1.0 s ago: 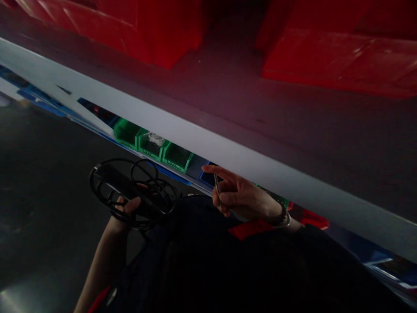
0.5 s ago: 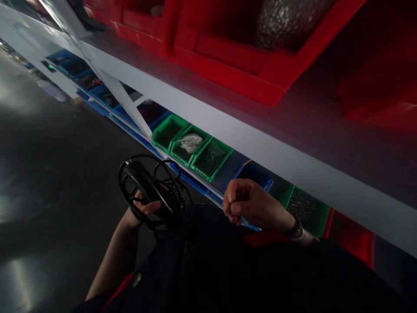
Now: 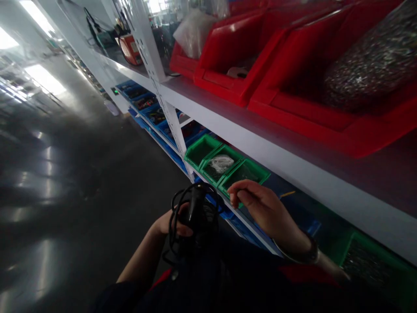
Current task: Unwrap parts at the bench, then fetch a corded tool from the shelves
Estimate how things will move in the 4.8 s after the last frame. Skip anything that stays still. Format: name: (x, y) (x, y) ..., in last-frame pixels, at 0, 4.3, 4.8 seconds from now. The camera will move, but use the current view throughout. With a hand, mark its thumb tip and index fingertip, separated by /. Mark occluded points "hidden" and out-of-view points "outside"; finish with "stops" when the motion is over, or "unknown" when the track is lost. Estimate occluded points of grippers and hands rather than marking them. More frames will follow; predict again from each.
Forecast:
black corded electric screwdriver: (197, 219) (162, 215) (150, 241)
left hand: (189, 236)/(201, 213) (158, 228)/(154, 210) (155, 254)/(161, 235)
right hand: (235, 193)/(223, 192) (196, 198)/(197, 199) (156, 225)/(147, 224)

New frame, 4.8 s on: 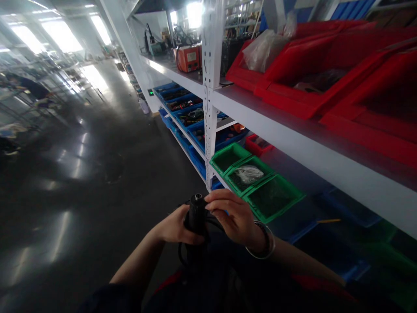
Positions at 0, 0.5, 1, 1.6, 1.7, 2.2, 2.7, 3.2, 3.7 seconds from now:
black corded electric screwdriver: (195, 228) (201, 229) (190, 227) (187, 225) (187, 224) (186, 222) (187, 222) (189, 223) (195, 222)
thin metal screwdriver bit: hidden hidden (197, 205) (195, 190) (194, 190) (189, 189) (189, 196) (192, 200) (201, 196)
left hand: (202, 241)/(204, 225) (195, 210)/(211, 215) (188, 205)/(199, 206) (183, 203)/(195, 205) (184, 203)/(196, 204) (185, 203)/(196, 207) (187, 205)/(199, 207) (190, 207)/(201, 209) (196, 224)/(205, 217)
right hand: (213, 213)/(206, 209) (211, 217)/(205, 214) (201, 216)/(194, 211) (193, 185)/(193, 187) (191, 186)/(192, 187) (186, 188)/(188, 189) (186, 196)/(187, 198) (189, 199)/(191, 201) (199, 196)/(204, 198)

